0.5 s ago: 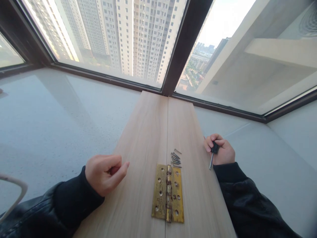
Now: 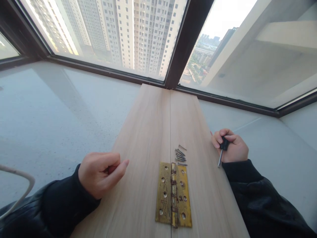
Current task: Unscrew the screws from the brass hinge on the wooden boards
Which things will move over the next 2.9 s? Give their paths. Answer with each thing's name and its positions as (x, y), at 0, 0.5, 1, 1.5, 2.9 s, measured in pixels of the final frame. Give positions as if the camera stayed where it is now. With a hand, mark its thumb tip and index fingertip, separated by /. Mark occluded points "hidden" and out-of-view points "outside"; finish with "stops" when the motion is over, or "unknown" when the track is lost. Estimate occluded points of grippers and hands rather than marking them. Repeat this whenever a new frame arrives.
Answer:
small black-handled screwdriver: (224, 146) (226, 147) (227, 147) (225, 147) (230, 156)
right hand: (225, 136)/(224, 137) (228, 139)/(227, 138) (229, 139)/(228, 138) (228, 139)/(225, 137) (211, 147)/(214, 140)

